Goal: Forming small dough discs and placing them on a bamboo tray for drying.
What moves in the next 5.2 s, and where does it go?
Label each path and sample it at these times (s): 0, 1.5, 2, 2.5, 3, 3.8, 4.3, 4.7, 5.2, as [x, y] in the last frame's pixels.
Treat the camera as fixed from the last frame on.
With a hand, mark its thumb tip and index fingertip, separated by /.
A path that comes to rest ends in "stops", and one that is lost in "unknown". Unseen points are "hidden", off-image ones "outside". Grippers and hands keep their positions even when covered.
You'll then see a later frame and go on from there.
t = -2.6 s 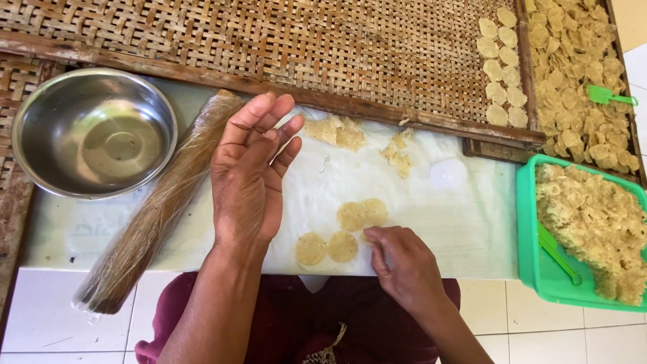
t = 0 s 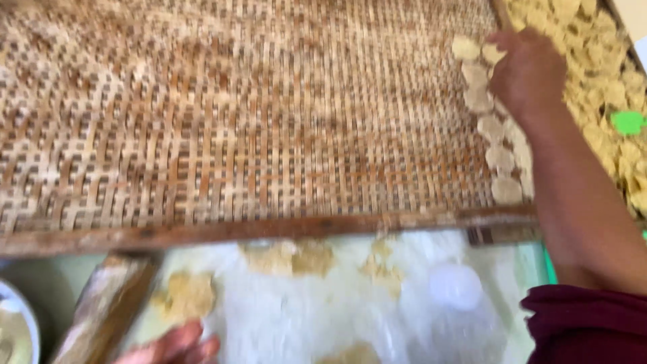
round dough disc: outside outside outside outside outside outside [462, 280] [442, 217] [454, 209]
right hand: [499, 65]/[487, 53] outside/[342, 363] outside outside [363, 355]/[350, 341] [357, 345]/[346, 326] [490, 254]/[475, 233] [466, 197]/[450, 184] [476, 196]/[462, 183]

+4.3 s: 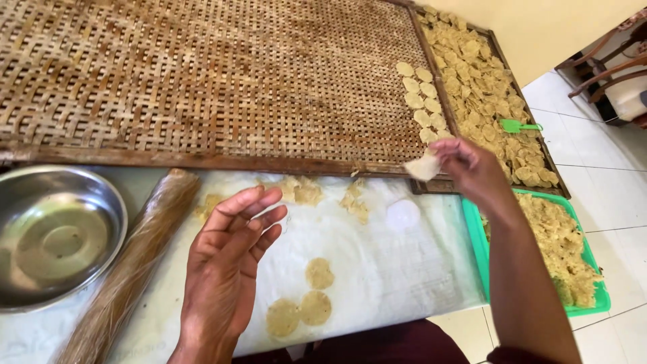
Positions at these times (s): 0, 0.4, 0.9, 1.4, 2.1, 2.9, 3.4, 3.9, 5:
round dough disc: [422, 167] [408, 146] [416, 148] [417, 146] [415, 145] [417, 147] [416, 141] [418, 140] [413, 145]
left hand: [254, 222]/[257, 193] [254, 223]/[258, 195] [256, 222]/[260, 195] [257, 221]/[261, 196] [260, 223]/[265, 197] [262, 225]/[268, 198] stops
right hand: [440, 162]/[430, 150] [425, 139]/[413, 131] [432, 144]/[422, 136] [439, 146]/[420, 130] [438, 154]/[420, 130] [435, 150]/[429, 142] [427, 134]/[431, 126] [433, 153]/[434, 139] [448, 150]/[436, 145]

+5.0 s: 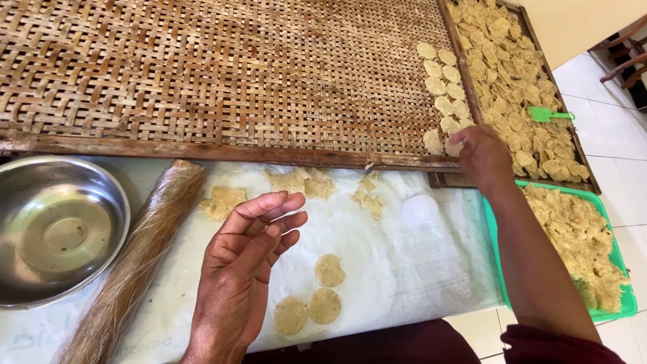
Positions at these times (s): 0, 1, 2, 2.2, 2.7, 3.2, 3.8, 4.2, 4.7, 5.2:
round dough disc: [323, 305] [323, 305] [323, 305] [323, 305] [323, 305] [323, 305] [312, 296] [323, 296] [323, 295] [401, 226]
left hand: [273, 227]/[281, 198] [274, 227]/[282, 198] [267, 229]/[270, 199] [266, 231]/[271, 201] [248, 226]/[250, 190] [242, 219]/[244, 184] [242, 219]/[247, 184] [247, 221]/[250, 185] [251, 220]/[254, 185] [248, 229]/[253, 193]
right hand: [466, 148]/[453, 142] [443, 139]/[443, 137] [442, 139]/[444, 138] [440, 139]/[446, 140] [461, 142]/[450, 138] [323, 325]/[325, 305] [327, 302]/[311, 281] [342, 289]/[329, 275] [339, 295]/[334, 279] [421, 224]/[420, 208]

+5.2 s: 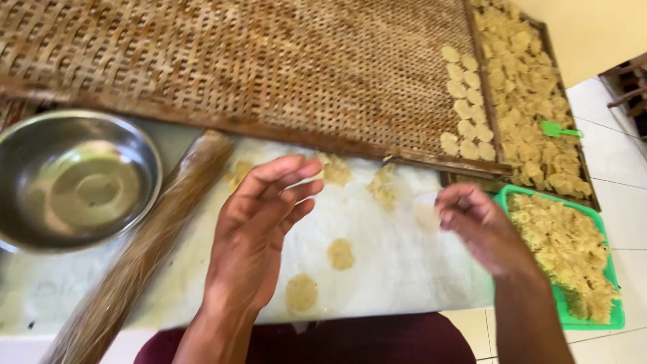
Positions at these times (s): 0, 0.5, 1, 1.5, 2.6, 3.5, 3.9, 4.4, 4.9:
round dough disc: [427, 214] [446, 110] [456, 120] [456, 112] stops
round dough disc: [341, 254] [341, 254] [341, 254] [341, 254] [338, 252] [341, 260] [366, 227] [465, 89] [456, 86]
left hand: [288, 195]/[296, 161] [292, 195]/[299, 169] [293, 197]/[301, 170] [294, 191]/[302, 162] [286, 203]/[293, 167] [291, 203]/[299, 167] [297, 202]/[301, 168] [303, 199]/[305, 169] [308, 194]/[311, 168]
right hand: [444, 215]/[443, 200] [464, 107]/[466, 97] [471, 118]/[474, 110] [479, 114]/[473, 108] [351, 258]/[341, 235] [347, 276]/[332, 248] [384, 227]/[376, 202] [479, 85]/[485, 76] [470, 85]/[479, 77]

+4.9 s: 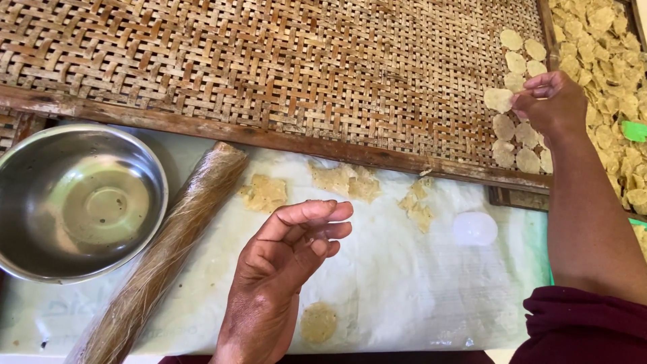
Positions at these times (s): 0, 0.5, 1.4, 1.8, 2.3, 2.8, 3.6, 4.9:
round dough disc: [318, 323] [318, 323] [318, 323] [301, 329] [366, 265] [509, 77] [489, 68] [466, 118]
left hand: [324, 244]/[329, 213] [323, 246]/[326, 214] [267, 227]/[271, 184] [264, 237]/[268, 195] [262, 241]/[269, 198] [274, 235]/[285, 196] [279, 227]/[289, 195] [114, 256]/[76, 201]
right hand: [515, 99]/[527, 90] [522, 96]/[520, 93] [326, 337]/[324, 319] [309, 355]/[288, 340] [389, 266]/[380, 239] [524, 71]/[530, 55] [514, 67]/[511, 55] [354, 221]/[330, 212]

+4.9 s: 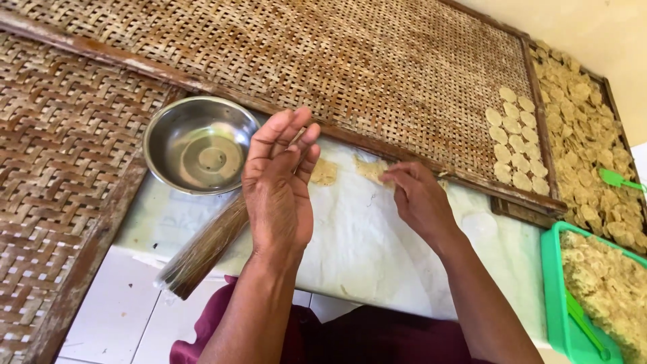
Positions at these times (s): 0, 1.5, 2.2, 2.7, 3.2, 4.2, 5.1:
large dough scrap: [373, 170] [373, 170] [373, 170] [373, 170] [376, 162] [376, 245] [376, 245]
left hand: [295, 149]/[286, 116] [318, 148]/[321, 119] [309, 155]/[311, 125] [305, 155]/[307, 126] [305, 154]/[307, 124] [293, 152]/[295, 122] [310, 152]/[312, 123]
right hand: [399, 187]/[384, 178] [437, 278]/[412, 269] [386, 348]/[368, 336] [397, 197]/[403, 181] [387, 174]/[381, 155] [335, 172]/[333, 155] [441, 205]/[436, 194]

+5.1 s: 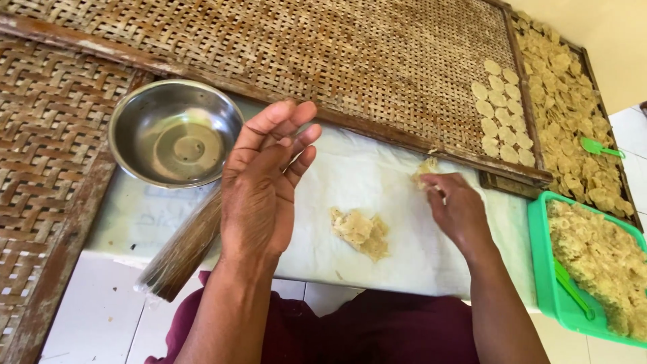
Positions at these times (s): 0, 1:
left hand: [285, 141]/[285, 108] [300, 138]/[303, 106]
right hand: [427, 191]/[421, 180] [445, 165]/[446, 164]

